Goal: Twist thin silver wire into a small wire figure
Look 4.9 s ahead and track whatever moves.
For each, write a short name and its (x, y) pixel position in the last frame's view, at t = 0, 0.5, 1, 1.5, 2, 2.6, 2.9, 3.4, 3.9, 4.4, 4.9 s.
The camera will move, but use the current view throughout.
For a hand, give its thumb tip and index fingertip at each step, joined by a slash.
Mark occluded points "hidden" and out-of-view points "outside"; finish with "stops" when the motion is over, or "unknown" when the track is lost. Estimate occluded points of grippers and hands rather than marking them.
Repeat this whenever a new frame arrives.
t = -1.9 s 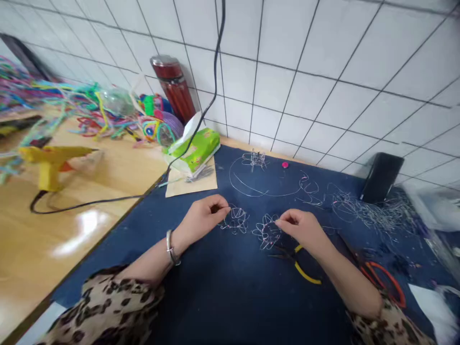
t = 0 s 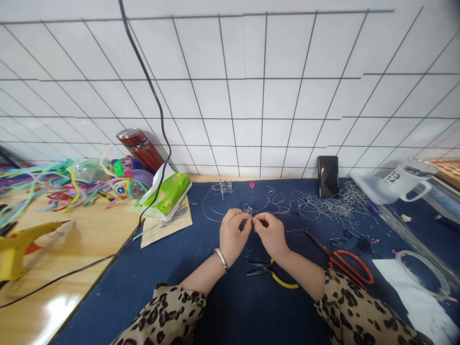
looped silver wire flower: (248, 212) (251, 213) (250, 214) (250, 214) (249, 215) (245, 222) (244, 222) (245, 223) (244, 225) stops
left hand: (248, 219)/(251, 219) (248, 221)/(252, 222) (246, 221)/(251, 221) (249, 223)/(251, 222) (245, 223)/(248, 221) (239, 222)/(241, 221) (237, 220)/(239, 219) (235, 222)/(239, 223) (236, 224)/(239, 225) stops
right hand: (257, 219)/(254, 222) (257, 222)/(252, 222) (257, 224)/(250, 220) (255, 226)/(251, 223) (253, 229)/(250, 221) (251, 236)/(248, 217) (253, 233)/(250, 219) (279, 204)/(274, 202) (310, 210)/(311, 214) (329, 294)/(328, 292) (323, 296)/(320, 295)

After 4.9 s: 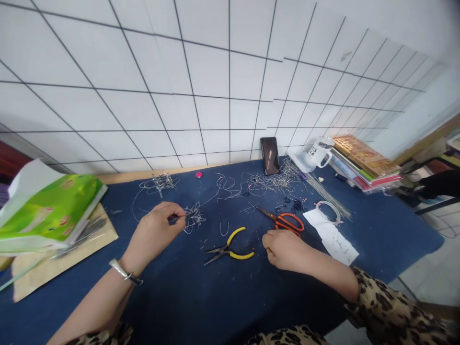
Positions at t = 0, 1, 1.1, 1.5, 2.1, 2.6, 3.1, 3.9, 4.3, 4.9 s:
left hand: (181, 219)/(184, 218) (176, 215)/(182, 216) (177, 215)/(183, 216) (176, 215)/(182, 217) (180, 219)/(185, 219) (185, 218)/(190, 219) (185, 219)/(189, 219) (183, 217)/(189, 217) (183, 213)/(188, 213) (186, 211)/(191, 211)
right hand: (271, 250)/(269, 251) (197, 211)/(192, 215) (197, 213)/(190, 216) (200, 220)/(195, 223) (200, 221)/(201, 224) (202, 221)/(198, 222) (201, 221)/(197, 221) (202, 214)/(196, 216) (203, 209)/(193, 210) (201, 210)/(188, 205)

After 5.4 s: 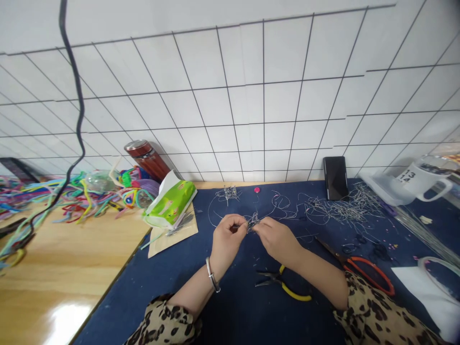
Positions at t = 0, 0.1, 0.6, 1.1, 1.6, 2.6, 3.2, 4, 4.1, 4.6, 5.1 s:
looped silver wire flower: (252, 223) (251, 224) (254, 232) (256, 232) (256, 231) (258, 235) (260, 236) stops
left hand: (244, 224)/(246, 226) (244, 223)/(246, 225) (250, 229)/(252, 231) (253, 229)/(253, 231) (252, 229)/(253, 229) (254, 233)/(255, 231) (256, 233)/(256, 231) stops

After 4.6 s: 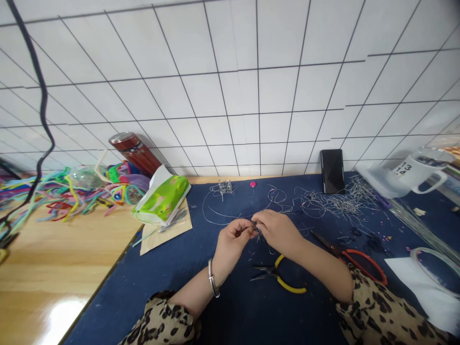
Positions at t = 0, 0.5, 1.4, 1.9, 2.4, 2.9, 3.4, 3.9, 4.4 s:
looped silver wire flower: (257, 232) (257, 233) (259, 234) (255, 231) (253, 223) (253, 222) (252, 222) (252, 222) (254, 230)

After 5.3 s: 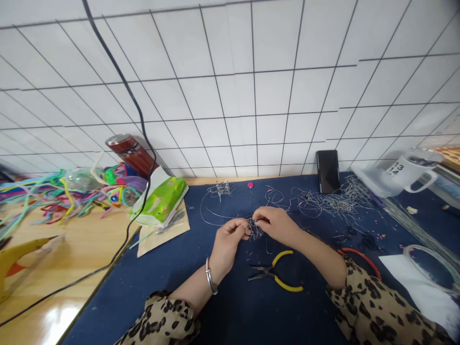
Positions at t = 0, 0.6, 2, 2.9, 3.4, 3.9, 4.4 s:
right hand: (262, 221)/(255, 222) (259, 224)/(253, 225) (256, 226)/(255, 231) (257, 229)/(251, 228) (255, 226)/(250, 229) stops

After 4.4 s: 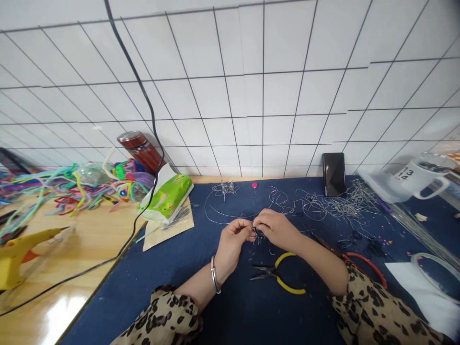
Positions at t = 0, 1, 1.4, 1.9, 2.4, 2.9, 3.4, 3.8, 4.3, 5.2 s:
looped silver wire flower: (258, 235) (259, 235) (259, 239) (261, 237) (254, 232) (251, 242) (252, 239) (262, 224) (262, 227) (257, 229)
left hand: (253, 227)/(253, 226) (254, 231)/(256, 234) (254, 233)/(255, 236) (252, 235)/(252, 237) (245, 232)/(247, 235) (246, 231)/(247, 235) (247, 225)/(250, 229) (235, 213)/(236, 217) (257, 230)/(256, 228) (262, 238)/(253, 227)
right hand: (260, 224)/(254, 228) (265, 227)/(258, 231) (263, 231)/(256, 232) (262, 230)/(258, 229) (263, 228)/(256, 227) (257, 233)/(253, 230) (258, 233)/(258, 226) (273, 213)/(271, 209) (274, 215)/(272, 210) (271, 221)/(270, 217)

